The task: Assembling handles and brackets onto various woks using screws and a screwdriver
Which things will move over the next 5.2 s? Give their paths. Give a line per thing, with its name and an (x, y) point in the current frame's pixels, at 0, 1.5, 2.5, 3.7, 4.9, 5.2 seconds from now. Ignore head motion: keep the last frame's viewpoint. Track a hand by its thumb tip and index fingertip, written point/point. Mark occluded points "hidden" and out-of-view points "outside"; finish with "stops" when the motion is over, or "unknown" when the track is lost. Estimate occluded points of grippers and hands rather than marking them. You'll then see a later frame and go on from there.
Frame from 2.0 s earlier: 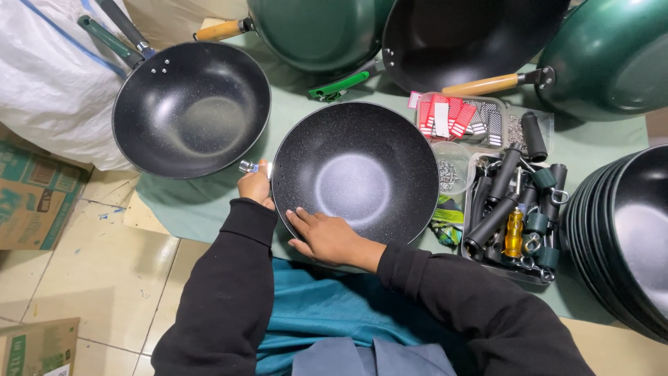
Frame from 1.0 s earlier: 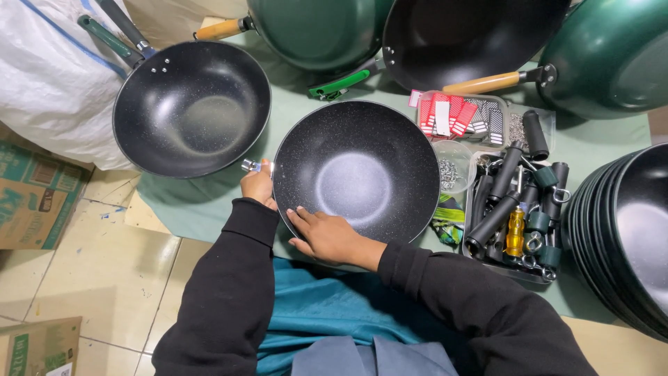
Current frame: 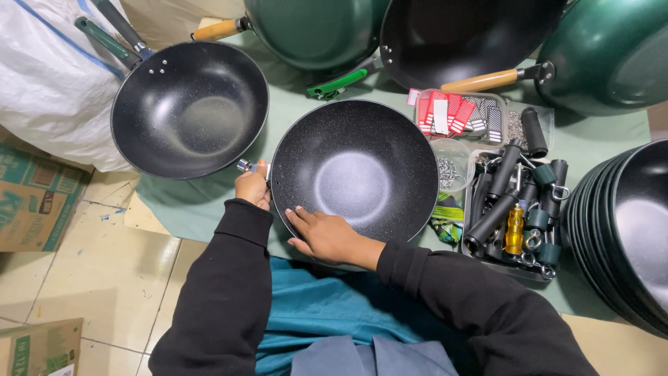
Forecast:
shiny metal handle bracket: (250, 166) (257, 163) (263, 156) stops
left hand: (262, 161)/(264, 168) (277, 159)/(268, 162) (285, 149)/(271, 153) (284, 149)/(275, 156) stops
right hand: (292, 239)/(290, 209) (290, 240)/(290, 210) (447, 147)/(438, 134) (449, 159)/(444, 160) (443, 163)/(444, 162) (442, 170)/(442, 166)

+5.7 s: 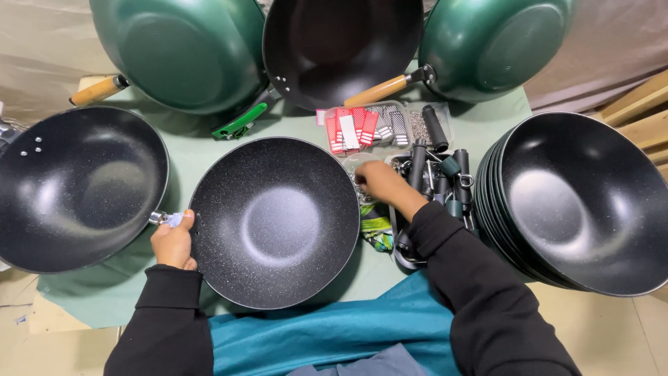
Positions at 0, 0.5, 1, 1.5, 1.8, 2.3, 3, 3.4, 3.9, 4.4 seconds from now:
small silver screw: hidden hidden hidden hidden hidden hidden hidden hidden (178, 203) (191, 197)
right hand: (364, 185)/(361, 182) (360, 170)/(363, 166) (359, 175)/(359, 174) (360, 175)/(360, 178) (360, 173)/(361, 177) (366, 165)/(359, 164) (208, 206)/(208, 203) (178, 210)/(177, 208) (176, 208)/(176, 207) (183, 201)/(188, 196)

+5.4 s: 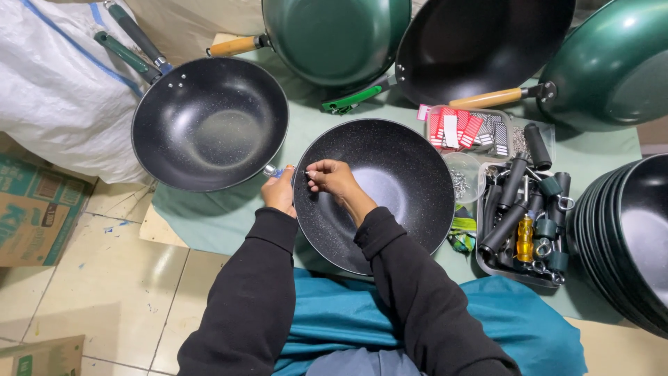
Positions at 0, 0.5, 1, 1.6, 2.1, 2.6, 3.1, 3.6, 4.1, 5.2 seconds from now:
left hand: (288, 167)/(287, 173) (290, 168)/(288, 172) (290, 170)/(288, 172) (289, 169)/(287, 173) (289, 168)/(288, 172) (289, 169)/(289, 172) (291, 169)/(290, 174) (292, 167)/(290, 173) (292, 168)/(289, 173) (290, 180)/(287, 174)
right hand: (311, 173)/(310, 168) (311, 174)/(310, 169) (307, 174)/(307, 169) (307, 174)/(308, 172) (308, 173)/(308, 174) (306, 173)/(308, 172) (306, 173)/(307, 160) (305, 187)/(304, 174) (298, 196)/(303, 173) (296, 195)/(301, 172)

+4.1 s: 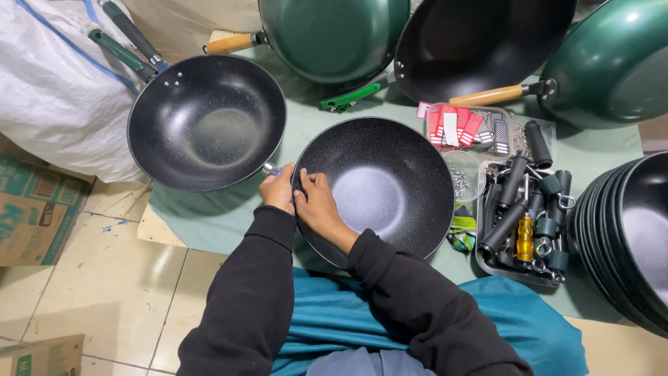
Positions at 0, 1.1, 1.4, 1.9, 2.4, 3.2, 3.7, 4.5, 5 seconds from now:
left hand: (290, 165)/(288, 170) (289, 178)/(286, 171) (283, 182)/(283, 171) (283, 178)/(282, 168) (283, 176)/(281, 171) (282, 180)/(281, 175) (283, 181)/(275, 173) (292, 172)/(279, 162) (269, 175)/(268, 165)

